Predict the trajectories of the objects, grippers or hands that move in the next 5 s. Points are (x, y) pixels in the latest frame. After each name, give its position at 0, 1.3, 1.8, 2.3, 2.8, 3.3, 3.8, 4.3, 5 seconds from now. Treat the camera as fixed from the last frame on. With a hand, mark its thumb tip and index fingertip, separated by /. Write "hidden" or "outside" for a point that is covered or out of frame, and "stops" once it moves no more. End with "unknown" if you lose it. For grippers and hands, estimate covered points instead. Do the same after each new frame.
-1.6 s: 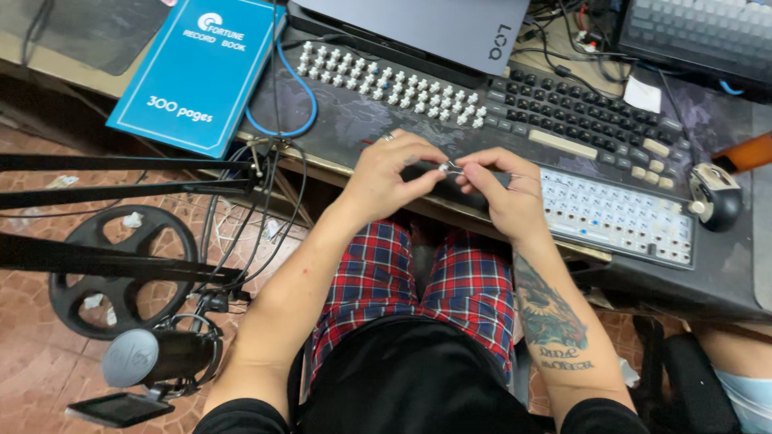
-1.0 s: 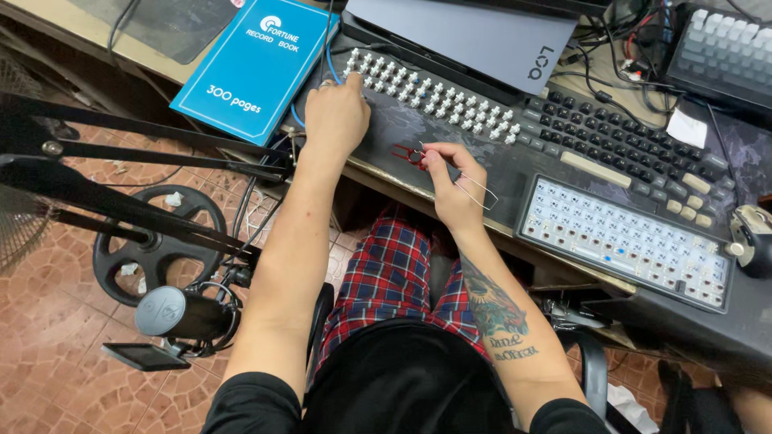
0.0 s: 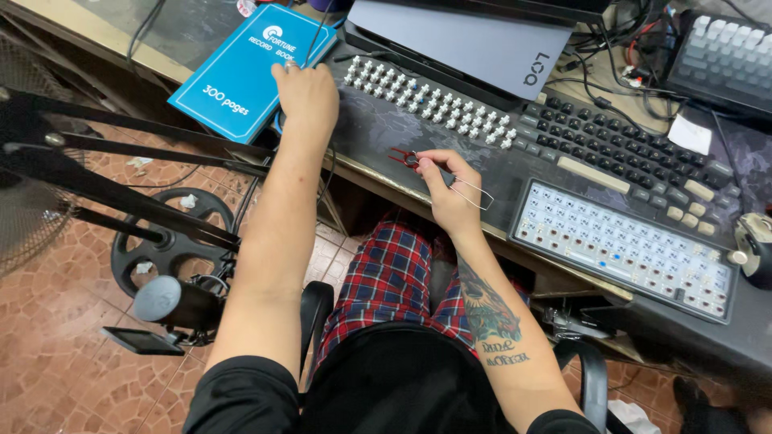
black-handled wire keycap and switch puller: (446, 177) (442, 177) (522, 183) (634, 259) (756, 287) (632, 266) (611, 264) (608, 254) (605, 235)
left hand: (319, 84)/(318, 85) (339, 92)/(335, 81) (463, 147)/(464, 126) (539, 261)/(561, 182) stops
right hand: (424, 162)/(421, 156) (421, 163)/(418, 158) (501, 181)/(505, 170) (606, 249)/(616, 239) (722, 266)/(751, 264) (614, 259)/(623, 248) (589, 260)/(600, 248) (584, 252)/(594, 245) (574, 241)/(580, 234)

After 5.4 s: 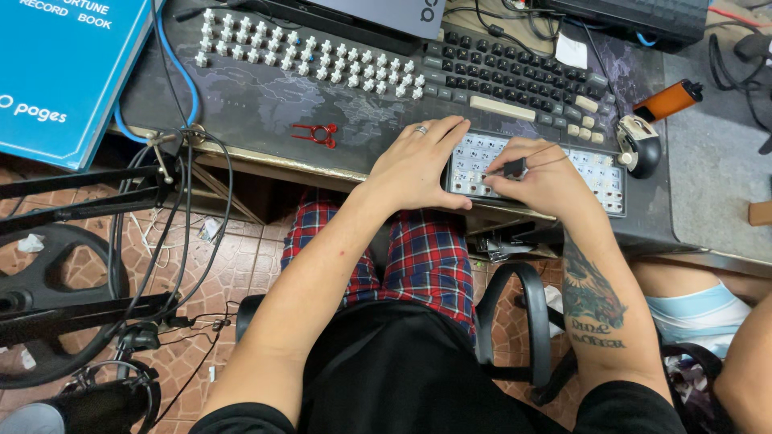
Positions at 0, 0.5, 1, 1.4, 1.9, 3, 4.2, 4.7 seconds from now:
black-handled wire keycap and switch puller: (515, 168) (514, 169) (516, 171) (513, 168) (516, 172) (517, 177) (376, 155) (379, 156)
white keyboard switch: (485, 178) (485, 178) (485, 178) (485, 178) (486, 179) (460, 167) hidden hidden
left hand: (464, 210)/(462, 122) (463, 208)/(462, 122) (465, 208)/(464, 121) (464, 208)/(464, 121) (464, 206)/(464, 121) (452, 186)/(456, 156) (185, 45)/(189, 43) (184, 43)/(187, 37)
right hand: (488, 184)/(490, 174) (487, 183)/(491, 175) (490, 183)/(495, 175) (488, 183)/(494, 175) (489, 184)/(493, 177) (473, 176)/(476, 164) (349, 142)/(344, 137) (351, 144)/(345, 139)

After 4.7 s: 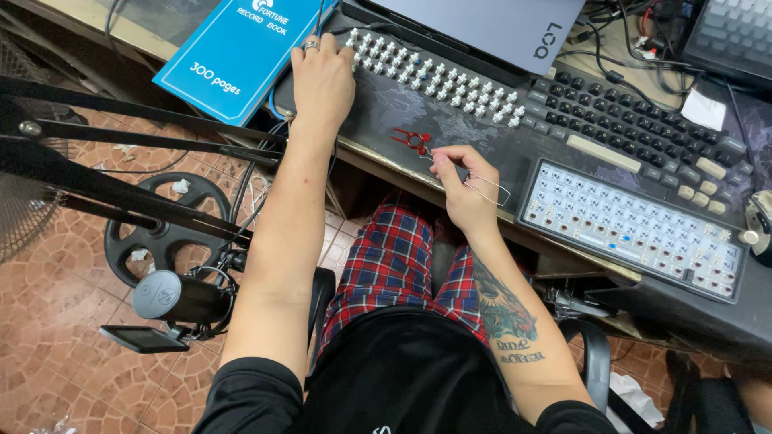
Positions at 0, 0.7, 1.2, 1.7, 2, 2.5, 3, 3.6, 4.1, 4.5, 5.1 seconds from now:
black-handled wire keycap and switch puller: (460, 172) (525, 170) (647, 243) (628, 238) (634, 217) (627, 219) (622, 222) (631, 218) stops
left hand: (342, 66)/(345, 63) (470, 120)/(472, 98) (554, 244)/(571, 162) (553, 244)/(573, 164) stops
right hand: (439, 157)/(435, 153) (502, 159)/(509, 151) (618, 235)/(626, 225) (601, 230)/(607, 224) (604, 217)/(604, 215) (594, 224)/(601, 215) (589, 227)/(594, 218) (600, 218)/(604, 219) (596, 217)/(601, 217) (592, 225)/(599, 216) (595, 227)/(603, 220)

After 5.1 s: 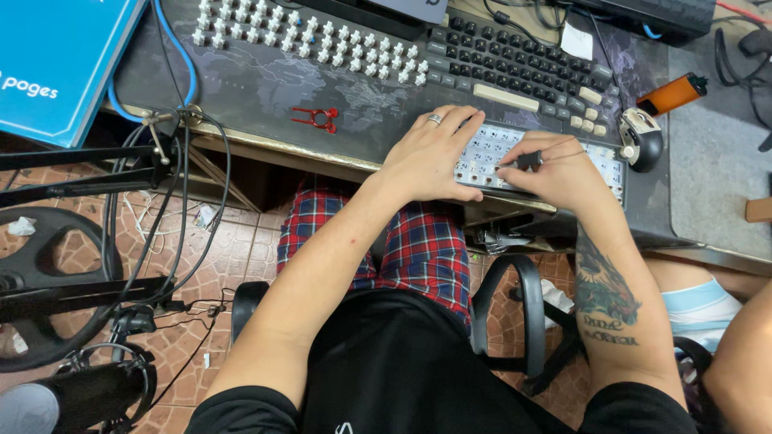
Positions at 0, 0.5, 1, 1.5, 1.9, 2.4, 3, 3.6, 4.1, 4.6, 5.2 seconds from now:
black-handled wire keycap and switch puller: (528, 160) (528, 161) (526, 160) (528, 157) (526, 157) (527, 157) (526, 159) (525, 158) (528, 154) (524, 155) (609, 128)
white keyboard switch: (497, 171) (497, 171) (497, 171) (497, 171) (497, 171) (497, 171) (497, 171) (497, 171) (497, 171) (495, 168) (550, 115)
right hand: (502, 174)/(507, 166) (501, 174)/(505, 165) (499, 174)/(503, 164) (501, 173)/(505, 164) (500, 174)/(504, 164) (501, 174)/(507, 165) (498, 173)/(504, 164) (498, 173)/(506, 165) (500, 172)/(508, 162) (498, 173)/(506, 165) (559, 123)/(566, 121)

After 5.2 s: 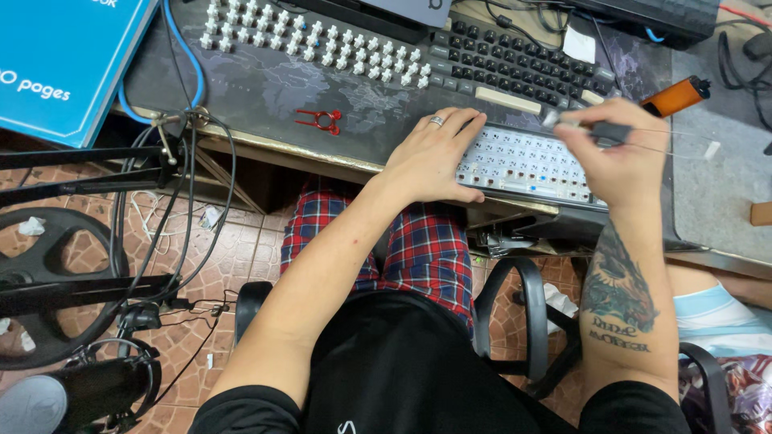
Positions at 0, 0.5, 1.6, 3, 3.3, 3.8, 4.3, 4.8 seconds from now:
black-handled wire keycap and switch puller: (610, 131) (568, 147) (393, 115) (378, 115) (400, 118) (566, 147) (555, 172) (542, 175)
white keyboard switch: (551, 119) (511, 144) (286, 49) hidden hidden (270, 42) stops
left hand: (474, 199)/(478, 117) (481, 177)/(483, 135) (290, 63)/(278, 41) (251, 31)/(241, 11) (349, 54)/(340, 23) (478, 196)/(500, 119) (473, 192)/(491, 125) (472, 191)/(490, 128)
right hand: (561, 127)/(568, 125) (521, 150)/(525, 140) (374, 99)/(362, 98) (352, 103)/(346, 94) (371, 109)/(374, 90) (540, 144)/(545, 133) (532, 170)/(534, 166) (521, 168)/(526, 168)

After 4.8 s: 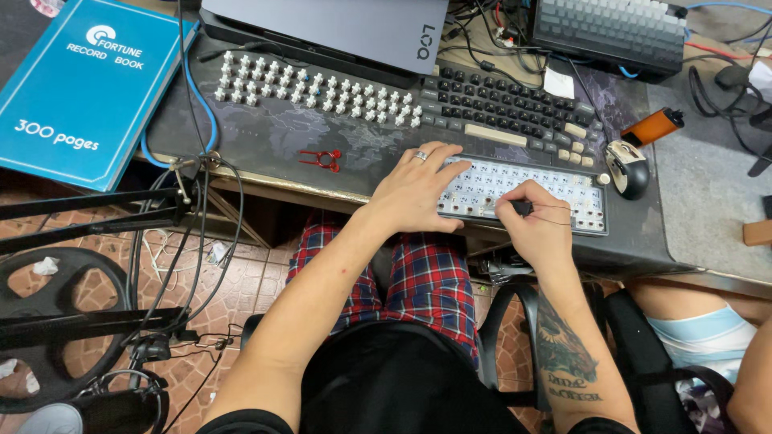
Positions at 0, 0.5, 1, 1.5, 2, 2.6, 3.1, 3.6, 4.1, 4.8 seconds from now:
black-handled wire keycap and switch puller: (521, 207) (521, 191) stops

